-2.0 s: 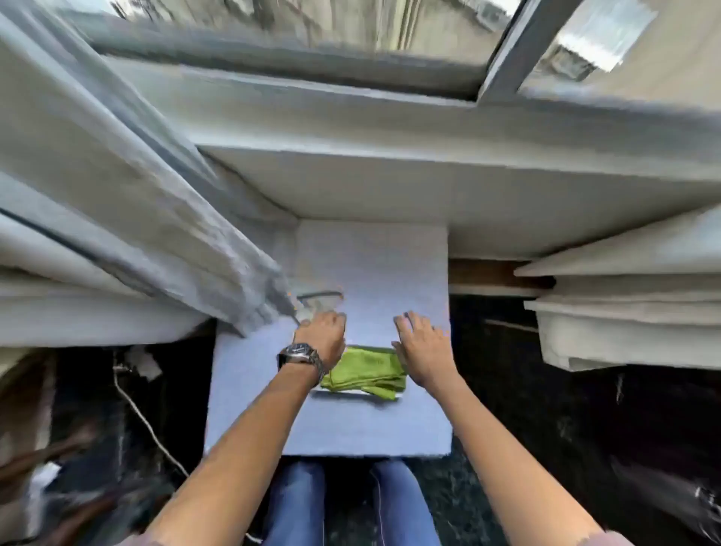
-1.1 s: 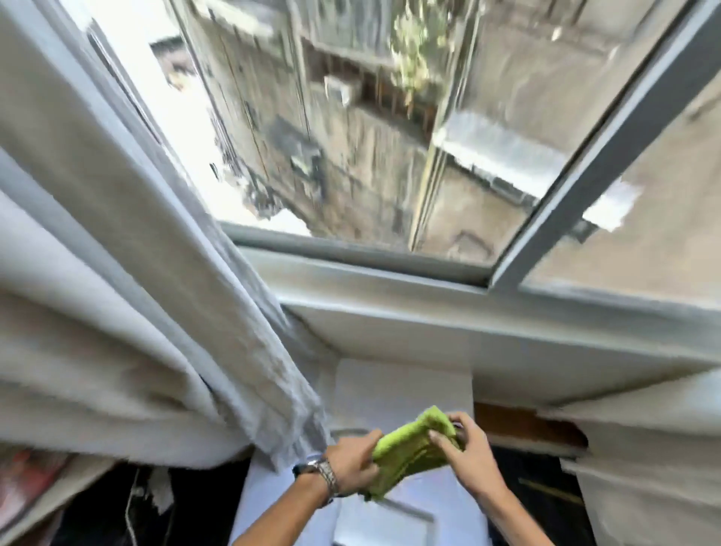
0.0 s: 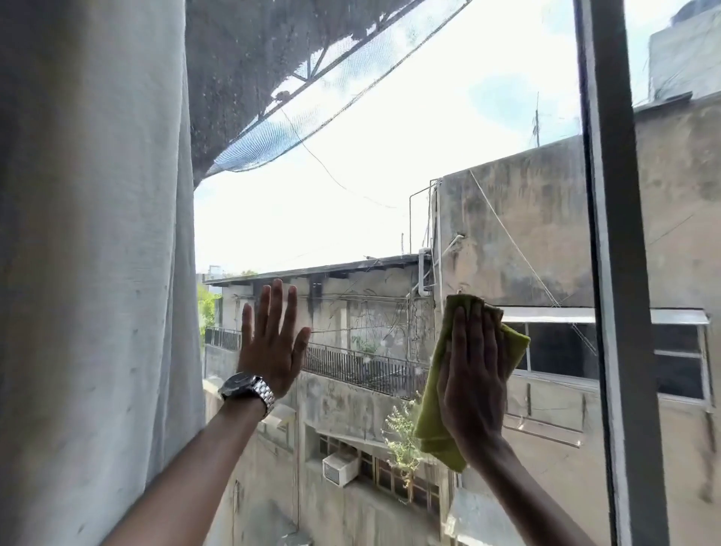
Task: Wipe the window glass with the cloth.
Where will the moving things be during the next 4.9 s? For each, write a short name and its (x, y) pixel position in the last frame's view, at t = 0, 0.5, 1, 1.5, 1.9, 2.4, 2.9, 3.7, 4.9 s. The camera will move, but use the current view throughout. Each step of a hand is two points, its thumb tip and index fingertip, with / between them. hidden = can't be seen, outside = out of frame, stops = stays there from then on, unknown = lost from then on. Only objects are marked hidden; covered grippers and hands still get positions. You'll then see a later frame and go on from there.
green cloth: (465, 377) (413, 319) (447, 398) (395, 382) (391, 326) (391, 313) (375, 399) (370, 445) (468, 443)
left hand: (303, 325)/(289, 289) (290, 334)/(286, 296) (289, 335)/(285, 299) (287, 334)/(285, 299) (286, 335)/(283, 298) (287, 334)/(286, 299) (285, 335)/(284, 299) (285, 335)/(284, 299) (302, 347)/(286, 309)
right hand: (452, 352)/(466, 314) (386, 291)/(392, 256) (422, 385)/(408, 350) (363, 385)/(342, 349) (359, 325)/(353, 280) (354, 310)/(346, 271) (347, 392)/(330, 359) (346, 426)/(343, 387) (431, 430)/(425, 386)

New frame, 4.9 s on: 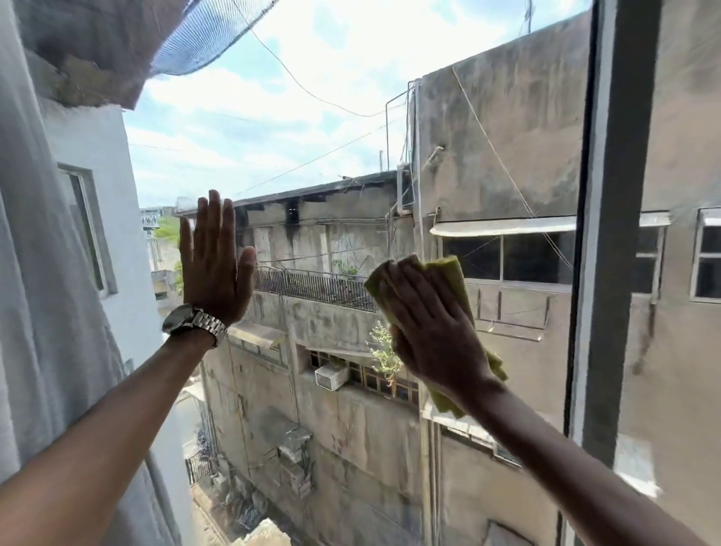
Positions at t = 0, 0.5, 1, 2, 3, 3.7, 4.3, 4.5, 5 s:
green cloth: (434, 330) (438, 220) (418, 362) (412, 298) (437, 341) (404, 339) (334, 284) (298, 270) (307, 239)
left hand: (245, 245)/(220, 201) (245, 248)/(220, 203) (239, 247)/(222, 203) (240, 248)/(224, 206) (244, 249)/(225, 206) (245, 248)/(225, 208) (237, 249)/(216, 206) (232, 250)/(207, 208) (238, 251)/(213, 210)
right hand: (396, 323)/(389, 276) (396, 200)/(408, 149) (381, 388)/(353, 346) (360, 316)/(356, 254) (392, 371)/(370, 318) (356, 338)/(356, 285) (292, 264)/(293, 220) (257, 254)/(256, 209) (266, 225)/(260, 182)

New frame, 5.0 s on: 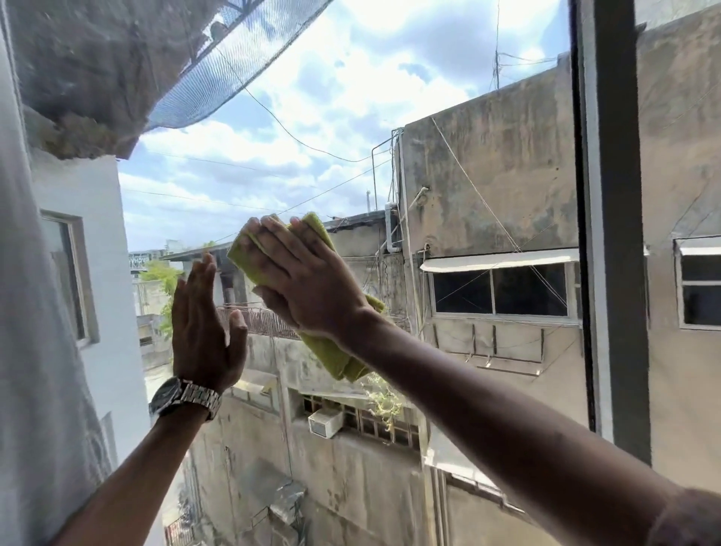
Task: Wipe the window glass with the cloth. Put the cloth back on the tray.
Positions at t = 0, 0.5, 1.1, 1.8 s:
green cloth: (306, 293) (393, 360) outside hidden
left hand: (234, 309)/(209, 267) (252, 304)/(220, 268) outside unknown
right hand: (264, 281)/(258, 238) (377, 311)/(372, 258) outside unknown

